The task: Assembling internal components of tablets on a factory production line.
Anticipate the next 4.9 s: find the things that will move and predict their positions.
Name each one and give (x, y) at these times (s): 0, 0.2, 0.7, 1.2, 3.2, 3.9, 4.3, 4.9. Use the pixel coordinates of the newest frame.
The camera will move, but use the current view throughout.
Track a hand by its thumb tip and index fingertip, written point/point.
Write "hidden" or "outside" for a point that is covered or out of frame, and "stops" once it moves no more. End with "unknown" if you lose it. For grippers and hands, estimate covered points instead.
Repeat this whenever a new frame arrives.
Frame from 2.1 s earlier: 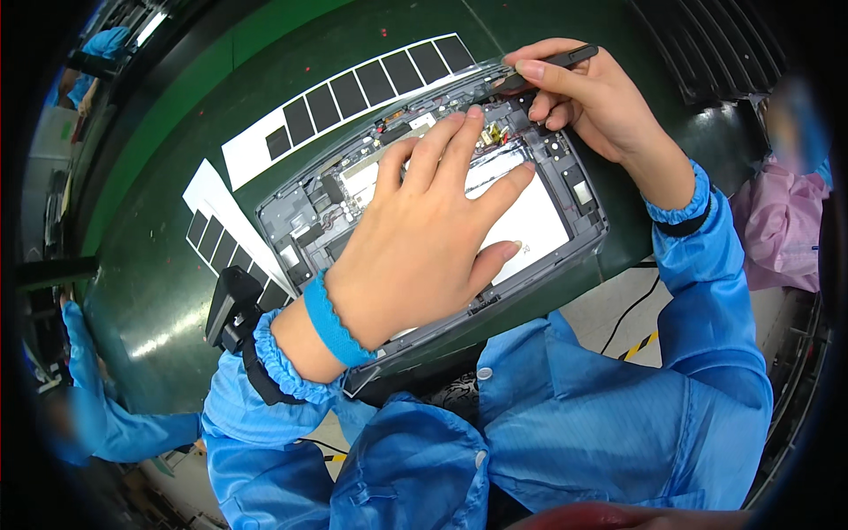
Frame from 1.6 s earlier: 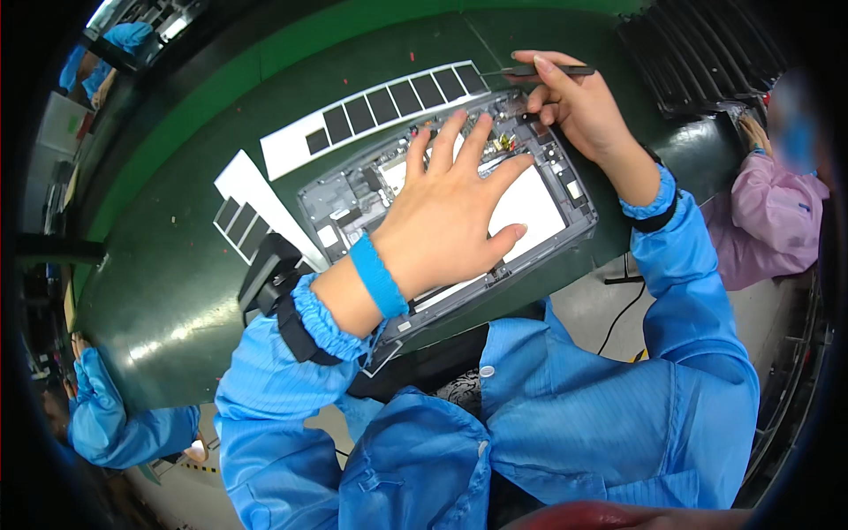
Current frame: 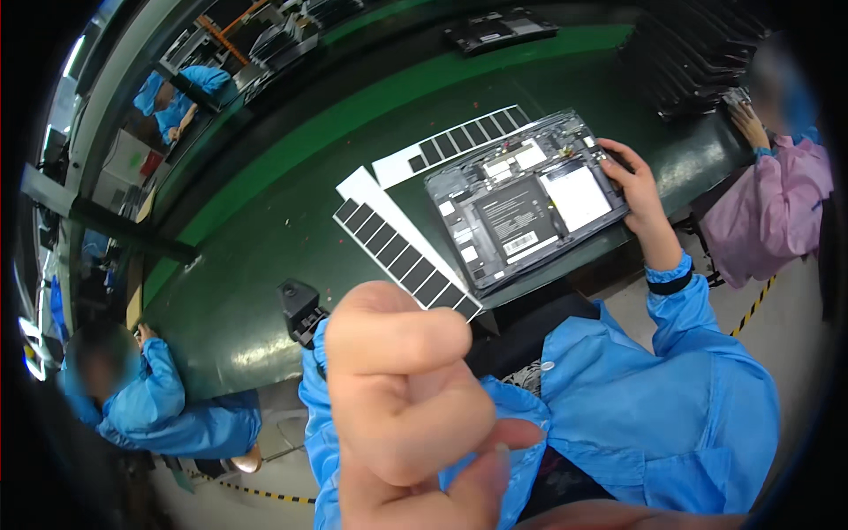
open tablet chassis with battery: (526, 201) (518, 207) (520, 203) (518, 203) (290, 138) stops
open tablet chassis with battery: (501, 30) (501, 30) (501, 30) (501, 30) (436, 48) (456, 46) (514, 201) (513, 214)
left hand: (532, 433)/(504, 511) (560, 438)/(521, 494) (546, 423)/outside (570, 423)/(520, 485) unknown
right hand: (601, 161)/(594, 141) (597, 161)/(591, 141) (597, 161)/(592, 142) (596, 161)/(589, 142) (495, 28)/(510, 26) (538, 16)/(535, 13) (598, 153)/(592, 136) (419, 121)/(423, 130)

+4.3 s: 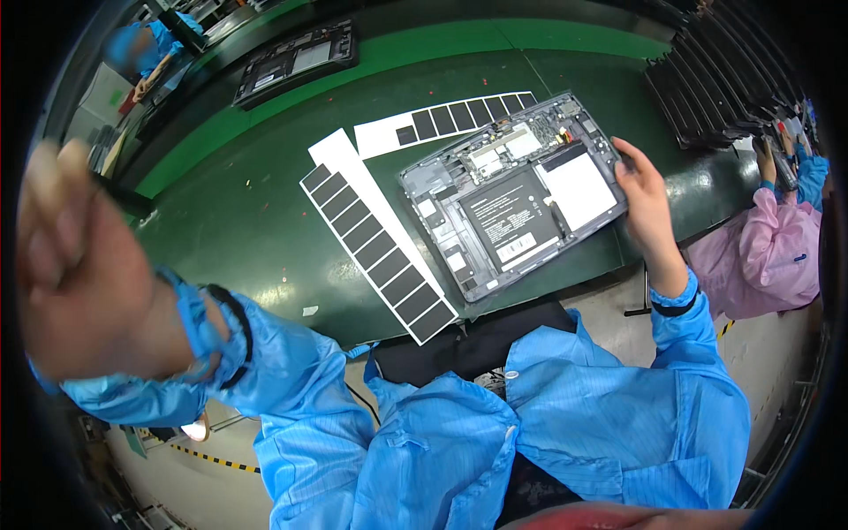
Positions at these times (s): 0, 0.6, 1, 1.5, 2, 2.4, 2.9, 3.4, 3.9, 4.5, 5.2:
black tweezers: hidden (450, 82) (441, 91) (439, 97) (498, 53) (551, 103) (554, 103) (547, 109) (535, 117) (544, 111) (544, 112)
right hand: (615, 166)/(610, 145) (426, 85)/(428, 96) (426, 93)/(434, 97) (427, 100)/(425, 96) (490, 46)/(485, 51) (546, 98)/(532, 93) (543, 100)/(537, 107) (541, 99)/(534, 105) (539, 102)/(534, 110) stops

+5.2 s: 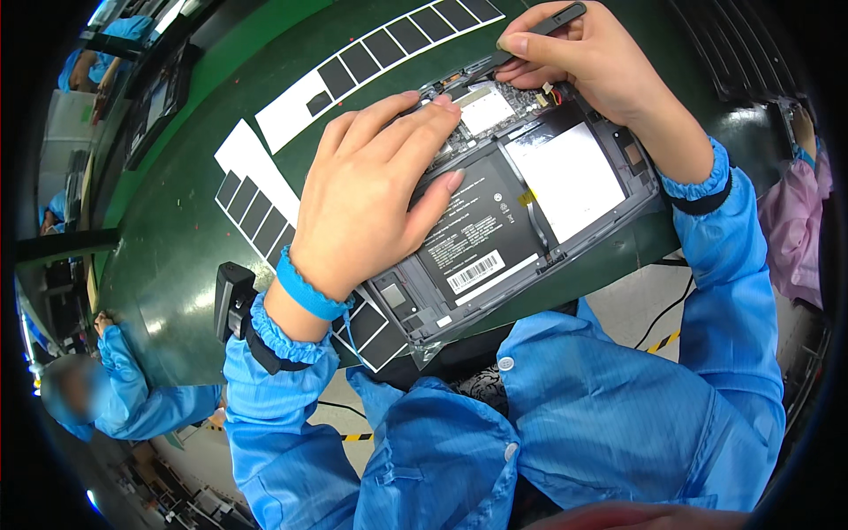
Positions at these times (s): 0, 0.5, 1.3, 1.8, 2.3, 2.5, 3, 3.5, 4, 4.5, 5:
black tweezers: (522, 44) (523, 43) (536, 25) (532, 19) (257, 81) (255, 116) (254, 120) (253, 121) (240, 109) (460, 83) (467, 87)
left hand: (439, 175)/(458, 111) (437, 175)/(470, 116) (444, 172)/(486, 118) (212, 326)/(226, 320) (244, 250)/(218, 222) (282, 184)/(240, 168) (286, 187)/(244, 165) (285, 186)/(242, 165) (291, 184)/(242, 162) (327, 199)/(307, 168) (443, 261)/(429, 198)
right hand: (509, 38)/(507, 45) (506, 40)/(504, 47) (523, 20)/(506, 18) (523, 7)/(506, 12) (228, 103)/(245, 98) (236, 125)/(248, 124) (236, 129)/(249, 125) (241, 134)/(252, 125) (217, 123)/(222, 115) (445, 78)/(437, 76) (451, 83)/(440, 80)

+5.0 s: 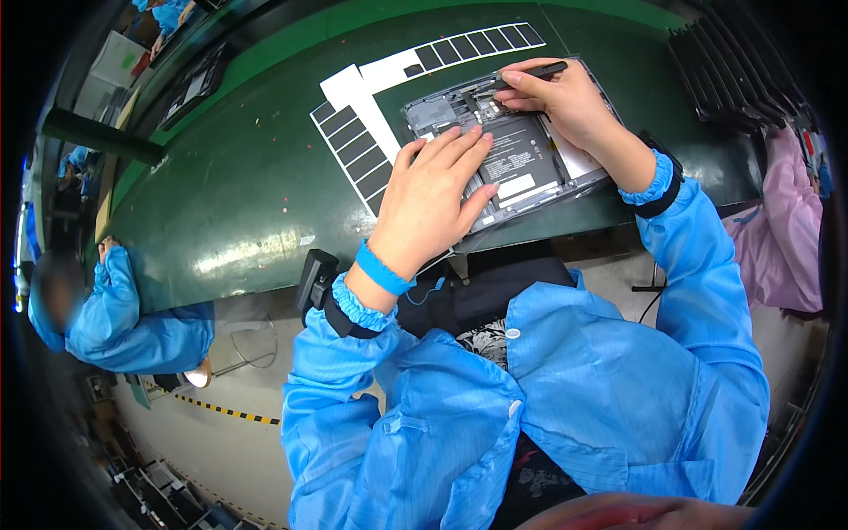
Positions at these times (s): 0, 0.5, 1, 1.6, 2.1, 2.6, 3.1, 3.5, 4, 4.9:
black tweezers: (519, 78) (522, 76) (518, 78) (527, 72) (357, 47) (353, 62) (351, 64) (433, 18) (597, 52) (597, 63)
left hand: (489, 186)/(487, 138) (508, 174)/(498, 130) (508, 175)/(498, 133) (508, 165)/(486, 114) (346, 115)/(323, 98) (347, 117)/(325, 96) (345, 120)/(319, 93) (338, 117)/(292, 86) (564, 129)/(559, 70) (582, 175)/(597, 132)
right hand: (511, 73)/(502, 72) (512, 72)/(501, 70) (507, 74)/(500, 72) (514, 65)/(501, 58) (337, 54)/(347, 59) (341, 66)/(350, 71) (339, 64)/(339, 65) (417, 13)/(413, 17) (598, 46)/(584, 45) (587, 60)/(576, 60)

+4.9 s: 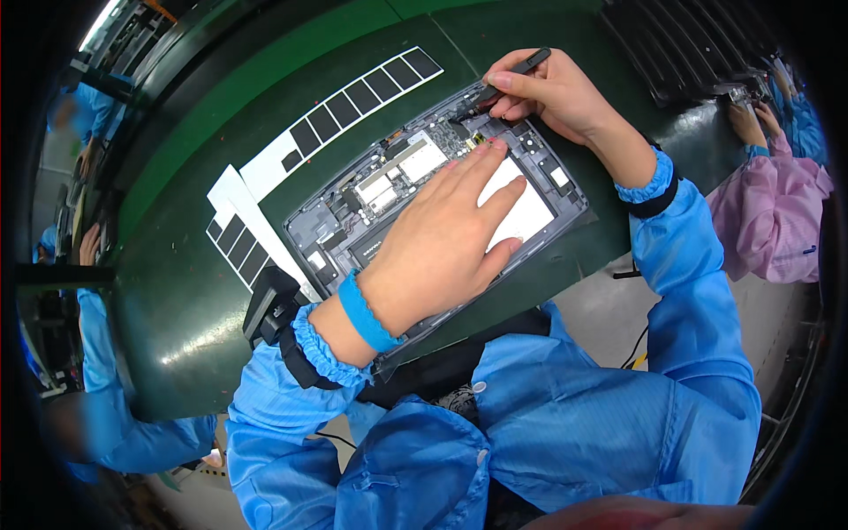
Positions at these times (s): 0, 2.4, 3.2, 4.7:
black tweezers: (511, 77) hidden hidden (556, 82)
open tablet chassis with battery: (437, 212) (436, 256) (320, 9) (217, 49)
left hand: (510, 240)/(522, 180) (364, 316)/(324, 261) (345, 312)/(304, 269) unknown
right hand: (496, 78)/(485, 78) (529, 155)/(520, 110) outside (543, 85)/(545, 68)

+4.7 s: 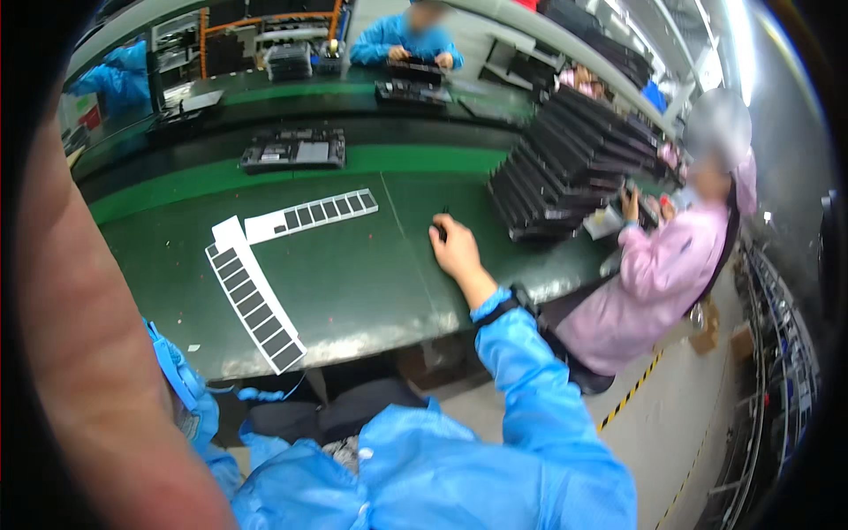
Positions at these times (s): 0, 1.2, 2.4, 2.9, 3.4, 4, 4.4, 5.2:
black tweezers: (441, 228) (380, 194) (389, 201) (387, 208) (386, 206) (387, 204) (387, 203) (280, 270)
white sheet of black adhesive pads: (250, 306) (250, 306) (250, 306) (250, 306) (250, 306) (248, 308) (248, 302) (232, 267)
empty white backing strip: (258, 280) (258, 280) (258, 280) (258, 280) (258, 280) (254, 284) (250, 275) (211, 213)
right hand: (432, 229)/(436, 219) (373, 204)/(382, 187) (382, 213)/(387, 195) (373, 214)/(379, 196) (380, 216)/(386, 200) (382, 210)/(387, 199) (381, 206)/(384, 196) (283, 300)/(272, 270)

